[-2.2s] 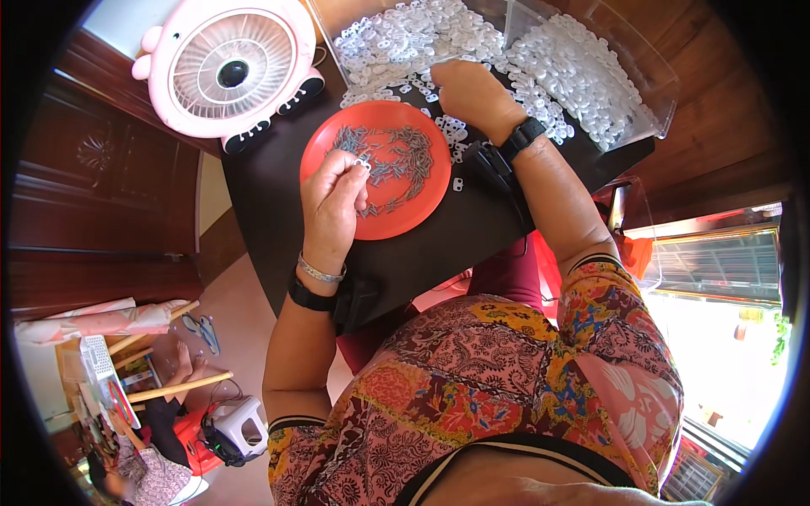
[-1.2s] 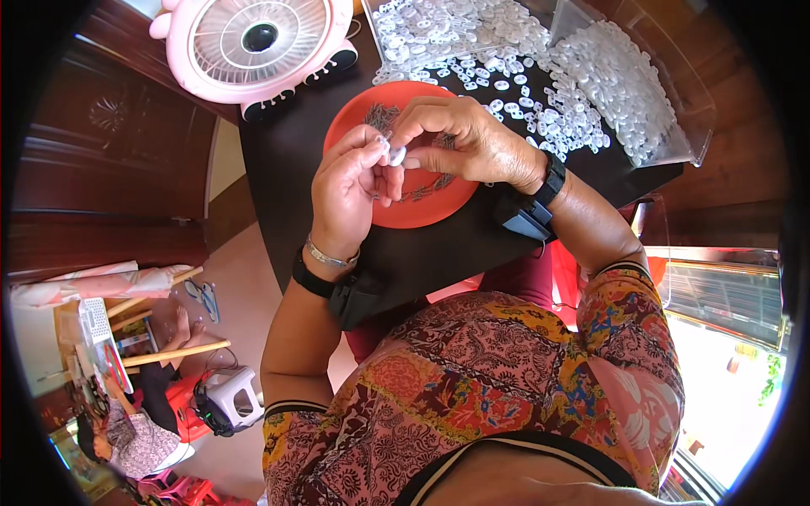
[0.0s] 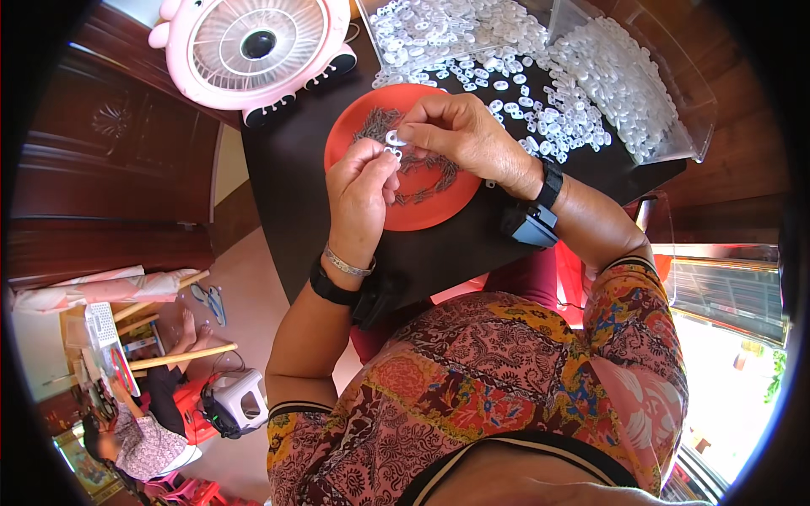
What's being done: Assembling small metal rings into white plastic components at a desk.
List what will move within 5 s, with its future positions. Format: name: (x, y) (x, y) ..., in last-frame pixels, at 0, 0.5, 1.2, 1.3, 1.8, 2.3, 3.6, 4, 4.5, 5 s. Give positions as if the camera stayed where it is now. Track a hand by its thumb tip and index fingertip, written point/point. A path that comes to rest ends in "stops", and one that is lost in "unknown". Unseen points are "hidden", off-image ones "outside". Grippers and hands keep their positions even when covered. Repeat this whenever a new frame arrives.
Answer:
right hand: (402, 133)/(404, 140) (406, 145)/(404, 149) (405, 152)/(389, 137) (405, 160)/(388, 136) (402, 170)/(387, 145) (401, 163)/(386, 145) (409, 170)/(389, 151) (406, 169)/(388, 151) (400, 170)/(383, 147) (400, 178)/(389, 146)

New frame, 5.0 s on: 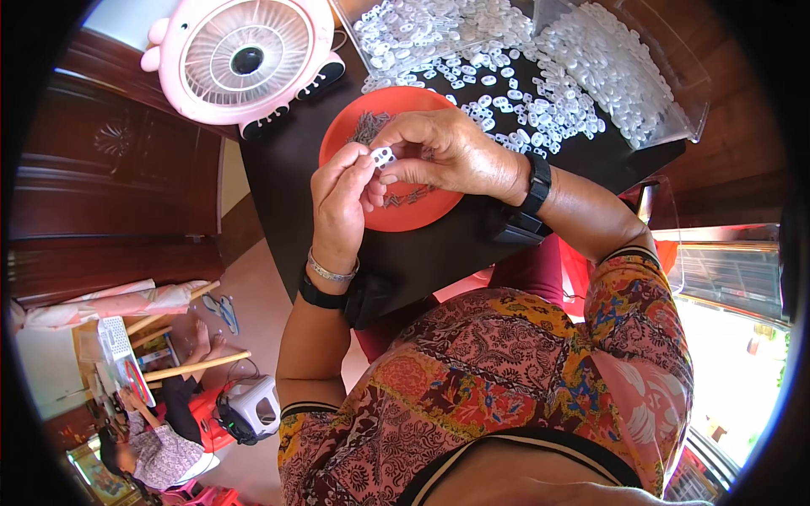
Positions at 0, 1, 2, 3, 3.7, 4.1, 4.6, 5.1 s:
white plastic two-hole component: hidden hidden hidden (398, 124) (361, 144) (340, 142) (350, 143) hidden
left hand: (365, 153)/(380, 169) (369, 162)/(381, 179) (379, 157)/(388, 175) (386, 152)/(396, 168) (351, 146)/(368, 159) (335, 146)/(352, 156) (346, 147)/(361, 158) unknown
right hand: (391, 180)/(378, 150) (385, 183)/(389, 165) (452, 98)/(448, 90) (410, 122)/(396, 113) (398, 147)/(385, 136) (414, 171)/(406, 163) (406, 171)/(404, 161) (412, 165)/(409, 154)

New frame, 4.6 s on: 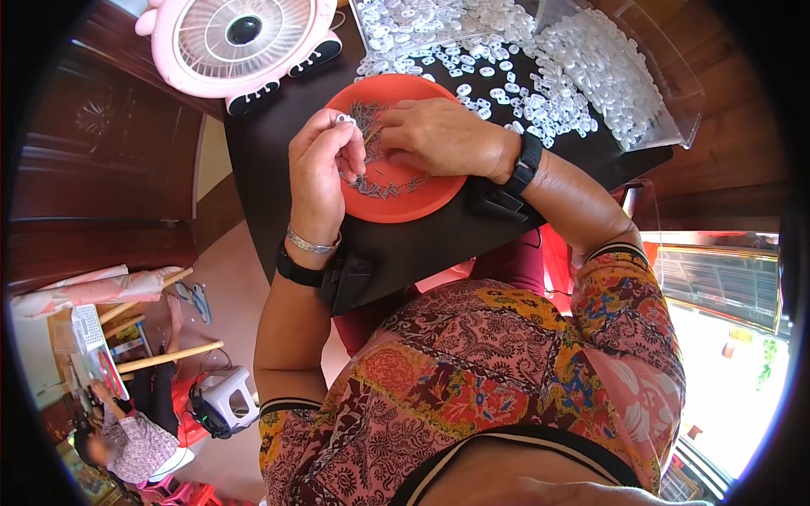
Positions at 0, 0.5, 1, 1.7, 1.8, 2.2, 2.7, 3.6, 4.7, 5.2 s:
white plastic two-hole component: (346, 120) hidden hidden (368, 127) (373, 128) (376, 128) (375, 129) (371, 128) (385, 134) (384, 135)
right hand: (398, 154)/(396, 144) (404, 149)/(402, 137) (404, 145)/(403, 134) (391, 118)/(381, 115) (392, 115)/(381, 112) (390, 111)/(379, 107) (389, 117)/(380, 113) stops

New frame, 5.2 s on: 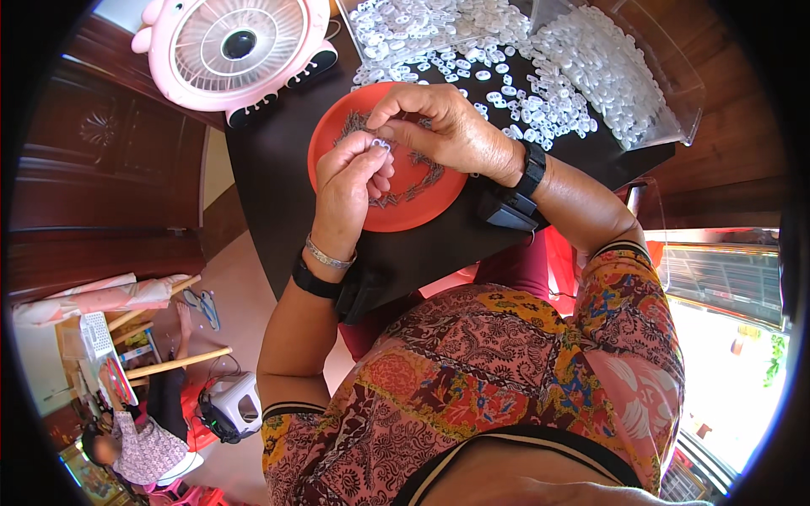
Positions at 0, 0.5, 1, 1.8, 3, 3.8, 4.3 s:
right hand: (384, 133)/(379, 127) (385, 129)/(376, 126) (383, 133)/(374, 129) (381, 134)/(371, 134) (384, 144)/(377, 143) (387, 150)/(379, 145) (384, 137)/(390, 140)

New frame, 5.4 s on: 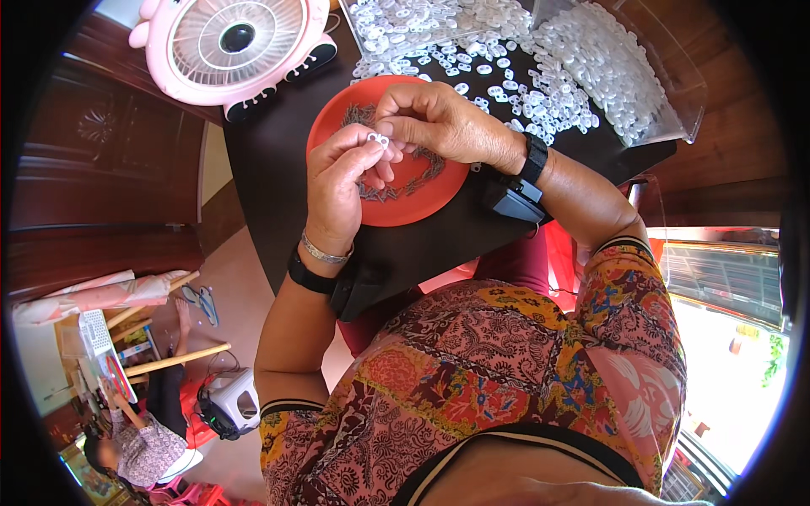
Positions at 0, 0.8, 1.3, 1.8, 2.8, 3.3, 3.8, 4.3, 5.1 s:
right hand: (381, 130)/(383, 135) (381, 131)/(384, 138) (383, 131)/(384, 136) (384, 132)/(384, 137) (385, 138)/(383, 130) (392, 119)/(398, 119) (384, 144)/(393, 140) (386, 139)/(390, 133) (386, 142)/(386, 132)

